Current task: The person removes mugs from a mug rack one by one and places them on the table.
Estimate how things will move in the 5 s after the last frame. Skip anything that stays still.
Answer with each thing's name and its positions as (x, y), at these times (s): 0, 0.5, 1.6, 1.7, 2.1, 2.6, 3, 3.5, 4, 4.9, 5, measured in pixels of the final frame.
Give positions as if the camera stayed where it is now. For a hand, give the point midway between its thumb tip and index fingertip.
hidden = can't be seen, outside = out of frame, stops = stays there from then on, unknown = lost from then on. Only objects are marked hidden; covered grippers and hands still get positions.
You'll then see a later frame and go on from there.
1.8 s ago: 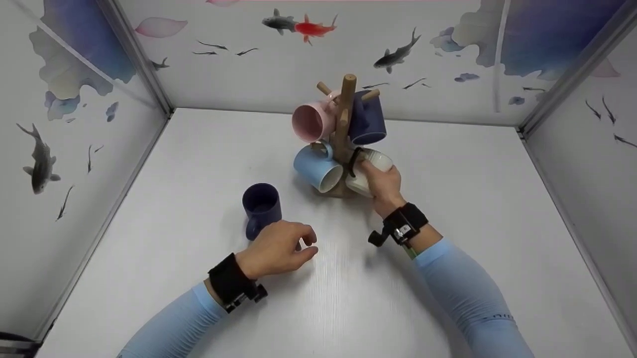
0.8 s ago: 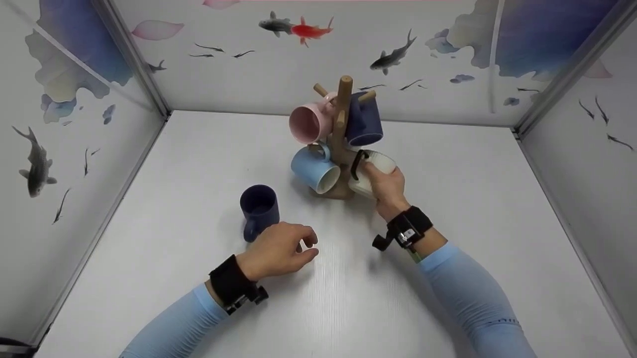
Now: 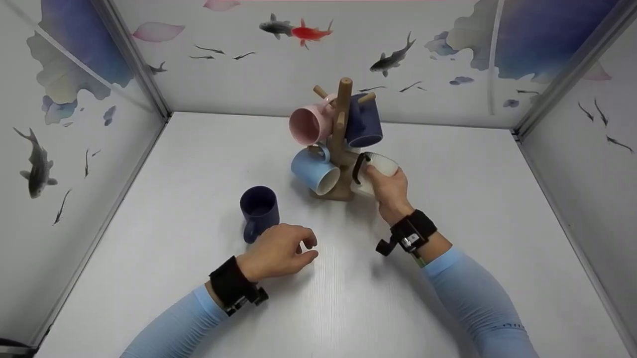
cream mug with black rim and handle: (374, 173) (376, 174) (376, 178) (376, 179) (376, 181) (377, 183) (376, 184) (375, 185) stops
left hand: (319, 250) (320, 249) (322, 243) (323, 241) (324, 239) (326, 236) (327, 233) (327, 230) stops

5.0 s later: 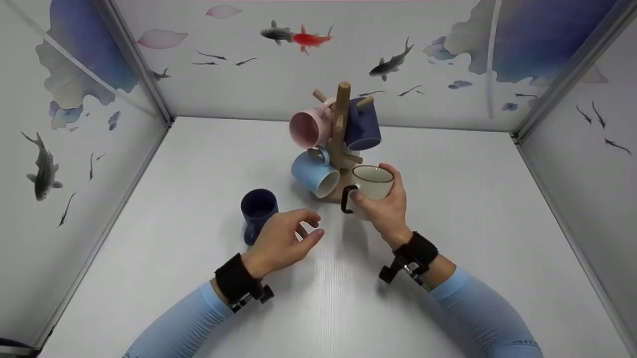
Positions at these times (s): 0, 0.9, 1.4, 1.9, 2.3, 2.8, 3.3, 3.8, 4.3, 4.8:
cream mug with black rim and handle: (370, 189) (364, 193) (362, 193) (360, 194) (357, 195) (355, 197) (354, 197) (354, 197) (350, 198) (348, 198)
left hand: (326, 228) (328, 224) (332, 217) (334, 213) (337, 213) (340, 214) (343, 215) (343, 216) (339, 219) (338, 223)
right hand: (370, 180) (364, 184) (362, 185) (359, 187) (356, 189) (354, 192) (352, 193) stops

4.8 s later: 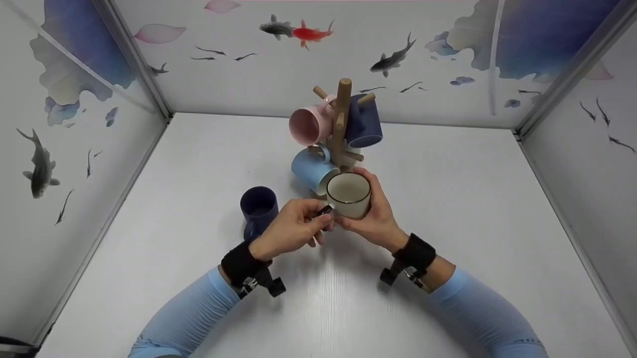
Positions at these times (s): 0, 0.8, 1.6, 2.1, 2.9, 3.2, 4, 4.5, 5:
cream mug with black rim and handle: (348, 196) (347, 198) (345, 202) (341, 202) (330, 200) (325, 198) (317, 202) (310, 206) (308, 209)
left hand: (338, 221) (336, 221) (338, 228) (336, 228) (329, 225) (325, 222) (321, 225) (315, 229) (314, 233)

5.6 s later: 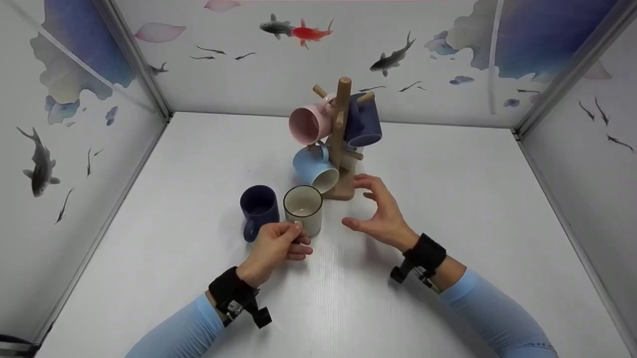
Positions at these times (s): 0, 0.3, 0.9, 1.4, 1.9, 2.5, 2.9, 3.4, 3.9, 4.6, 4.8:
left hand: (310, 232) (310, 233) (310, 235) (308, 235) (307, 235) (305, 242) (301, 242) (297, 231) (307, 222) (328, 209) (336, 195)
right hand: (352, 203) (353, 205) (352, 207) (350, 207) (350, 207) (351, 199) (352, 199) (354, 198) (355, 194) (361, 183) (363, 180)

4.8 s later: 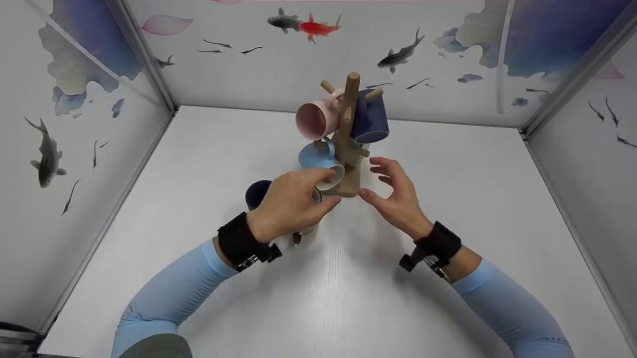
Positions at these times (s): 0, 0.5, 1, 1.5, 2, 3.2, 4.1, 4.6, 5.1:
left hand: (342, 191) (358, 202) (359, 214) (360, 236) (361, 243) (358, 252) (355, 254) stops
right hand: (369, 177) (377, 154) (380, 112) (369, 85) (354, 81) (352, 95) stops

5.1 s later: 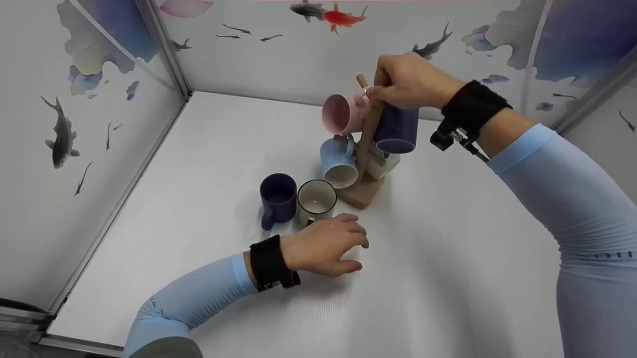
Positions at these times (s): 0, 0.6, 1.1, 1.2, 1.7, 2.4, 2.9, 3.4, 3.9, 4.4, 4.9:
left hand: (367, 256) (366, 256) (364, 255) (365, 255) (359, 249) stops
right hand: (378, 93) (379, 90) (377, 87) (378, 86) (377, 85) (369, 92) (397, 85) (410, 89) (405, 116) (402, 134) (393, 135)

